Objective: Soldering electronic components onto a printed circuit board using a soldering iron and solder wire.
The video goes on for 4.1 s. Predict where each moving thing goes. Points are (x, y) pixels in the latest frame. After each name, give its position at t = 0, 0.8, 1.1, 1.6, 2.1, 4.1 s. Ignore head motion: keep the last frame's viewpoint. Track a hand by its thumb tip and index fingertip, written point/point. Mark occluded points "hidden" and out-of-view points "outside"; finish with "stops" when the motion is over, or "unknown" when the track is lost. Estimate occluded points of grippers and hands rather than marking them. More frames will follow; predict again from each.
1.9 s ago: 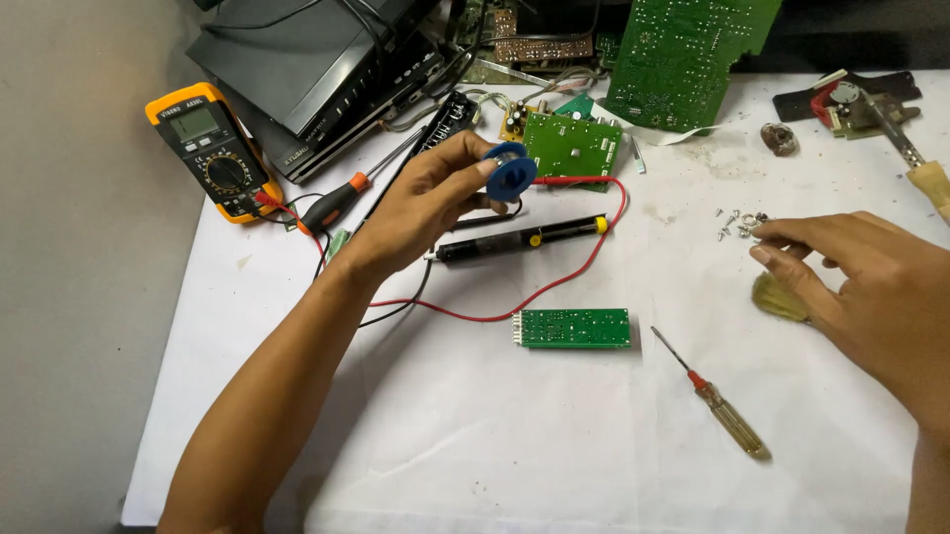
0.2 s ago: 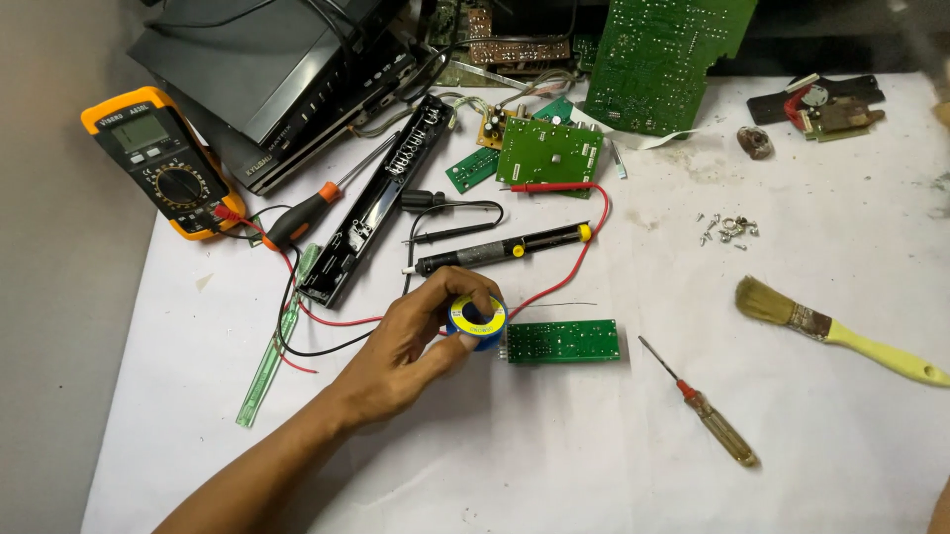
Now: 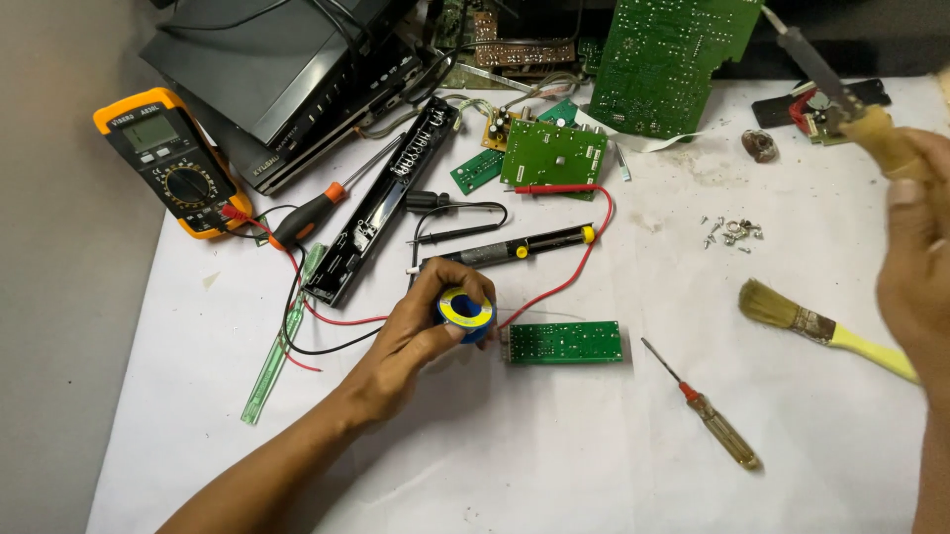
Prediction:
blue solder wire spool with yellow label: (465, 311) (629, 280) (650, 238) (715, 287) (460, 290) (440, 310)
soldering iron with wooden handle: (867, 125) (665, 232) (676, 170) (778, 183) (890, 199) (812, 275)
left hand: (459, 329)/(477, 305) (705, 250)/(701, 264) (716, 186)/(717, 202) (794, 263)/(791, 250) (503, 290)/(476, 268) (476, 305)/(474, 300)
right hand: (901, 176)/(898, 129) (708, 313)/(765, 274) (729, 355)/(739, 333) outside/(886, 214) (935, 221)/(921, 214) (836, 299)/(838, 331)

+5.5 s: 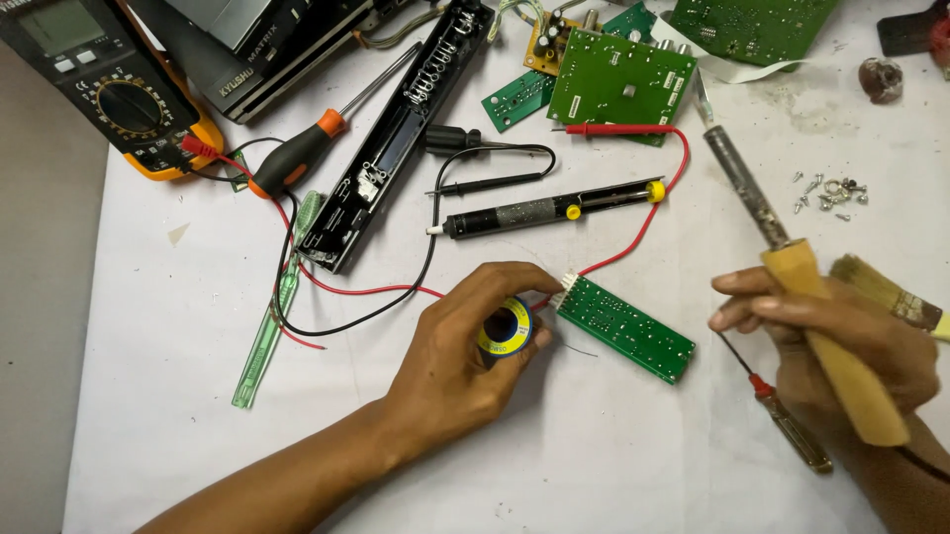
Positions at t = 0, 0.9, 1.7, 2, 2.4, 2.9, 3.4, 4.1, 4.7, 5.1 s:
blue solder wire spool with yellow label: (503, 326) (488, 317) (482, 292) (484, 292) (486, 292) (486, 291) (487, 292) (488, 291) (478, 288) (469, 287)
soldering iron with wooden handle: (790, 260) (767, 239) (790, 281) (787, 315) (773, 304) (764, 304) (762, 306) (772, 305) (789, 270) (793, 248)
narrow green circuit board with white connector: (625, 328) (633, 301) stops
left hand: (548, 332)/(554, 295) (544, 315)/(534, 298) (538, 283)/(518, 282) (541, 284)/(518, 282) (542, 286)/(520, 283) (543, 286)/(519, 283) (543, 285)/(522, 282) (544, 285)/(521, 284) (533, 281)/(513, 279) (523, 276)/(502, 274)
right hand: (778, 330)/(747, 305) (721, 326)/(722, 254) (886, 268)/(841, 281) (891, 315)/(845, 314) (864, 296)/(826, 301) (855, 295)/(819, 302) (851, 299)/(815, 303) (861, 300)/(824, 303) (885, 269)/(853, 267) (907, 243)/(857, 249)

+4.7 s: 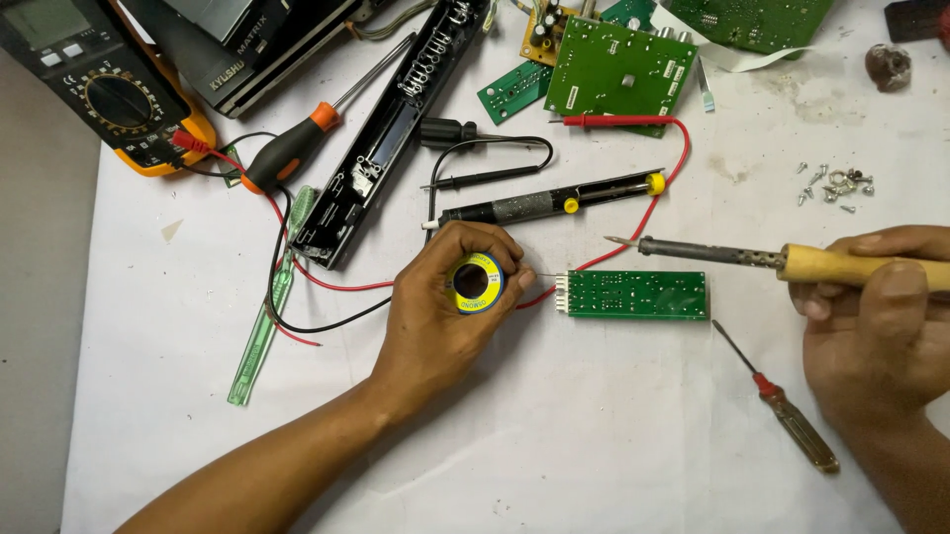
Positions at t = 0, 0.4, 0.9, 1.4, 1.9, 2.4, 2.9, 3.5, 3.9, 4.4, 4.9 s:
soldering iron with wooden handle: (794, 263) (798, 240) (785, 277) (770, 304) (761, 308) (757, 309) (755, 310) (758, 310) (763, 307) (755, 310) (756, 312)
right hand: (893, 262)/(860, 260) (917, 235)/(865, 241) (871, 280)/(847, 269) (860, 305)/(841, 306) (856, 310)/(834, 307) (849, 313)/(827, 303) (850, 321)/(827, 303) (852, 319)/(833, 302) (861, 317)/(836, 304) (848, 327)/(831, 303) (846, 328)/(831, 305)

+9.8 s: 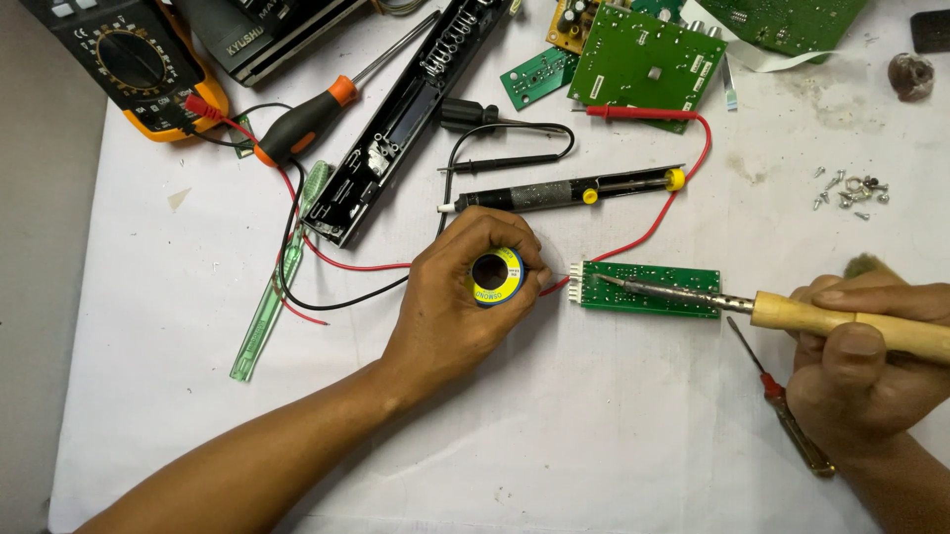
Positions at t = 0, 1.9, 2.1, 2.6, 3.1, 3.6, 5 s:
soldering iron with wooden handle: (764, 309) hidden (935, 246) (777, 308) (764, 308) (760, 308) (756, 313)

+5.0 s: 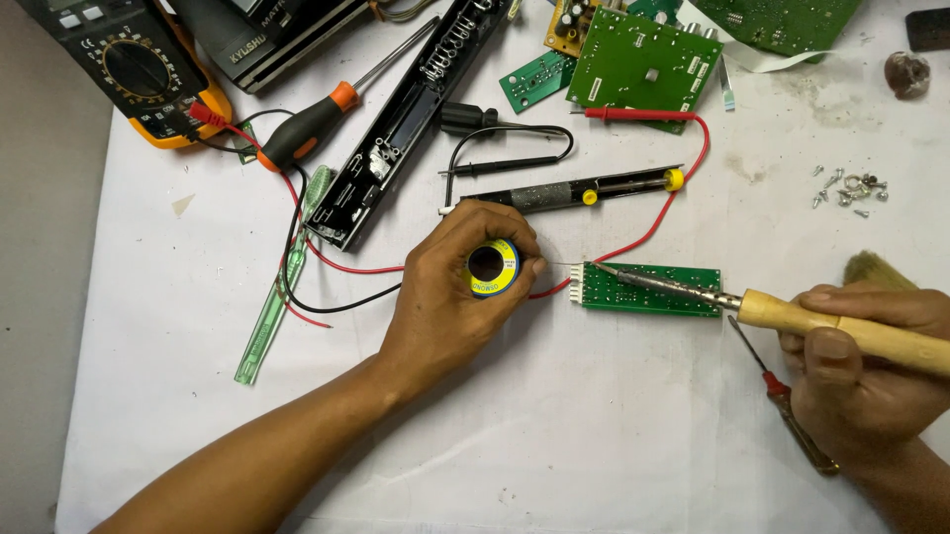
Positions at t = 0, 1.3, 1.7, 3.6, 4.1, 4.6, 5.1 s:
soldering iron with wooden handle: (754, 309) (753, 308) (753, 308) (870, 289) (764, 306) (752, 307) (750, 308)
right hand: (830, 327)/(833, 304) (827, 328)/(815, 302) (825, 328)/(818, 300) (948, 324)/(929, 290) (849, 321)/(835, 315) (832, 330)/(824, 304) (828, 328)/(825, 308)

